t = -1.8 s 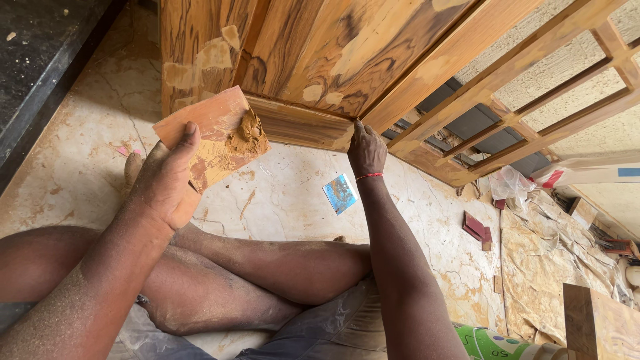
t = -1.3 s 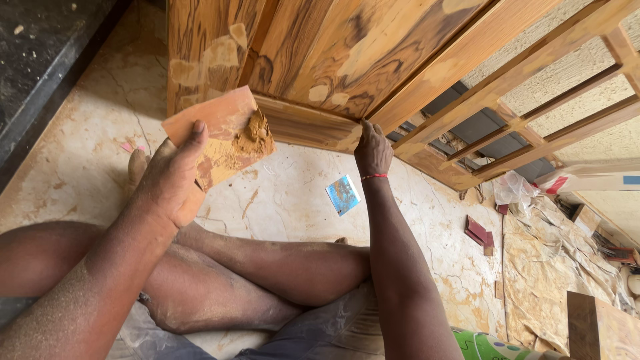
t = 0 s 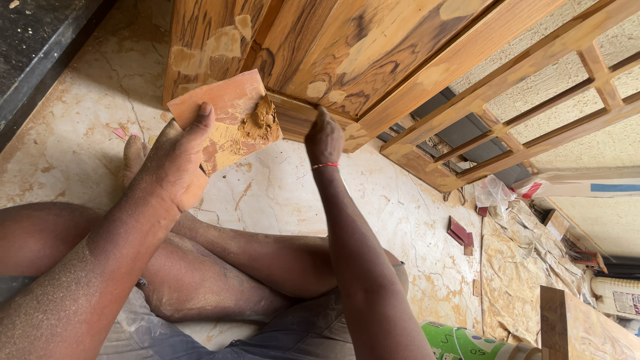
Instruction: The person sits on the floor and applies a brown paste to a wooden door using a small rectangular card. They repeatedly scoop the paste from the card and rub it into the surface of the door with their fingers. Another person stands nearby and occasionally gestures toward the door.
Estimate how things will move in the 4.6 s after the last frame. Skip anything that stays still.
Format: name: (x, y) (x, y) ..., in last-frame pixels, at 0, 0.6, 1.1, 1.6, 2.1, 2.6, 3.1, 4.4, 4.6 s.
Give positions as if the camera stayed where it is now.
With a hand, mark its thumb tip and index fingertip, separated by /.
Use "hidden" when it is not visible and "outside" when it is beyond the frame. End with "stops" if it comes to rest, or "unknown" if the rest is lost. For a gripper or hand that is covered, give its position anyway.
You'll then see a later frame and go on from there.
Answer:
pinkish rectangular card with brown paste: (227, 120) (218, 119) (215, 111) (217, 115) (215, 114) (212, 112) (214, 111) (205, 106) (196, 98)
left hand: (205, 106)/(220, 101) (194, 102)/(215, 98) (190, 97)/(209, 94) (193, 99)/(209, 95) (190, 100)/(208, 94) (189, 98)/(206, 93) (190, 97)/(210, 96) (182, 93)/(200, 85) (167, 84)/(191, 79)
right hand: (320, 116)/(319, 108) (347, 125)/(344, 119) (320, 121)/(316, 109) (361, 134)/(359, 123) (364, 129)/(362, 119) (339, 119)/(332, 112) (324, 121)/(322, 107) (337, 117)/(333, 109) (327, 117)/(323, 109)

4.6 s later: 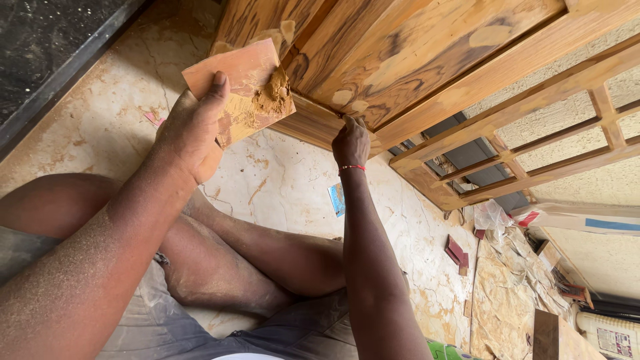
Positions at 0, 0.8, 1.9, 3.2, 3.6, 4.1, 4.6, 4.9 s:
pinkish rectangular card with brown paste: (241, 91) (215, 58) (201, 61) (203, 64) (203, 59) (200, 55) (192, 61) (198, 58)
left hand: (221, 74)/(237, 72) (189, 40)/(205, 45) (174, 41)/(194, 42) (178, 45)/(192, 46) (179, 38)/(190, 46) (175, 37)/(192, 39) (163, 39)/(185, 37) (172, 38)/(192, 41)
right hand: (348, 126)/(345, 118) (338, 124)/(333, 114) (278, 99)/(277, 95) (346, 125)/(344, 116) (330, 113)/(325, 103) (276, 96)/(272, 79) (276, 91)/(271, 83) (277, 103)/(272, 78)

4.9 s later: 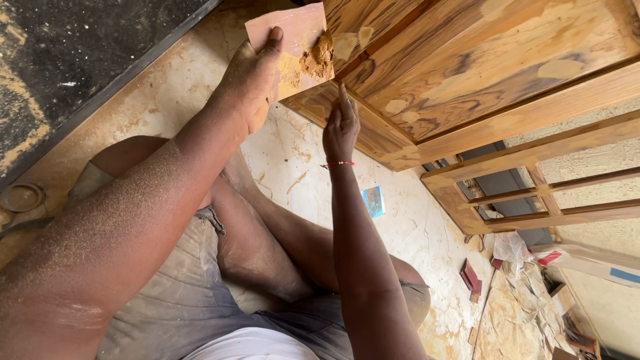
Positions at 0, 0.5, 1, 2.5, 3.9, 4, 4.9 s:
pinkish rectangular card with brown paste: (292, 50) (292, 50) (291, 50) (296, 50) (286, 54) (287, 55) (289, 65)
left hand: (279, 28)/(289, 34) (277, 30)/(288, 34) (277, 28)/(287, 34) (285, 28)/(291, 32) (277, 33)/(280, 39) (276, 33)/(281, 39) (283, 46)/(282, 41)

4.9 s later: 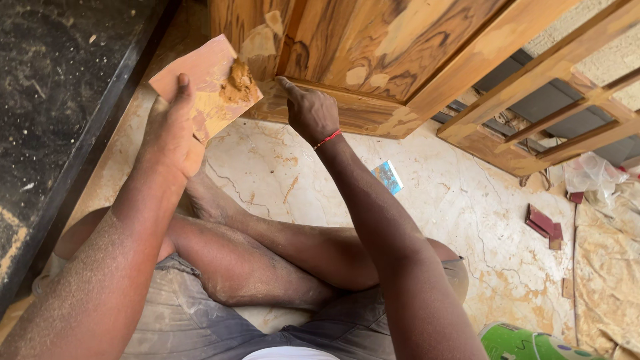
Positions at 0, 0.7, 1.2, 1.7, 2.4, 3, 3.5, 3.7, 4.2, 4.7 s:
pinkish rectangular card with brown paste: (208, 88) (217, 92) (219, 97) (223, 96) (226, 95) (229, 96) stops
left hand: (184, 77)/(193, 67) (194, 80)/(204, 84) (198, 84)/(211, 80) (203, 85)/(211, 80) (205, 84)/(212, 78) (209, 85)/(215, 75) stops
right hand: (293, 97)/(281, 78) (377, 116)/(372, 98) (393, 125)/(390, 111) (374, 125)/(370, 103) (375, 118)/(374, 100) (382, 123)/(384, 108) (380, 122)/(381, 103) (384, 122)/(387, 104) (391, 122)/(394, 105) (377, 124)/(379, 101)

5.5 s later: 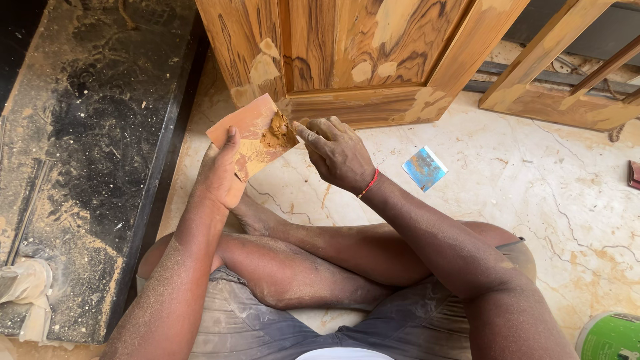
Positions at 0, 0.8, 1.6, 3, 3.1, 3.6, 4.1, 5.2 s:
left hand: (231, 129)/(248, 126) (233, 131)/(249, 126) (229, 128)/(243, 122) (228, 130)/(238, 126) stops
right hand: (308, 147)/(295, 125) (304, 158)/(294, 139) (387, 113)/(387, 95) (380, 116)/(387, 93) (379, 117)/(387, 93) (387, 109)/(394, 90) (380, 110)/(387, 88) (375, 120)/(375, 91)

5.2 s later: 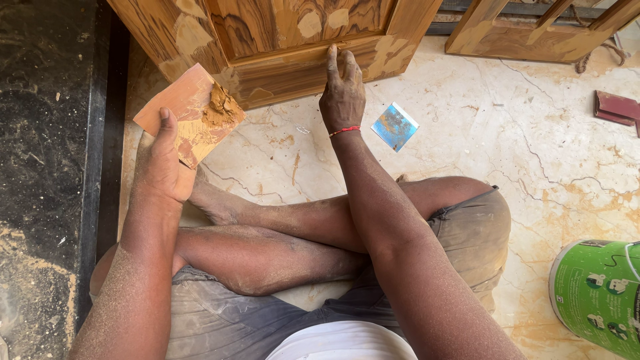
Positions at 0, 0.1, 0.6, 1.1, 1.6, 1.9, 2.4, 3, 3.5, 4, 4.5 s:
right hand: (339, 78)/(335, 44) (337, 82)/(334, 46) (342, 74)/(344, 49) (340, 71)/(338, 46) (338, 70)/(335, 43) (342, 74)/(341, 49) (336, 71)/(331, 49) (337, 73)/(331, 50) (337, 71)/(333, 48) (335, 73)/(334, 50) (357, 65)/(356, 43)

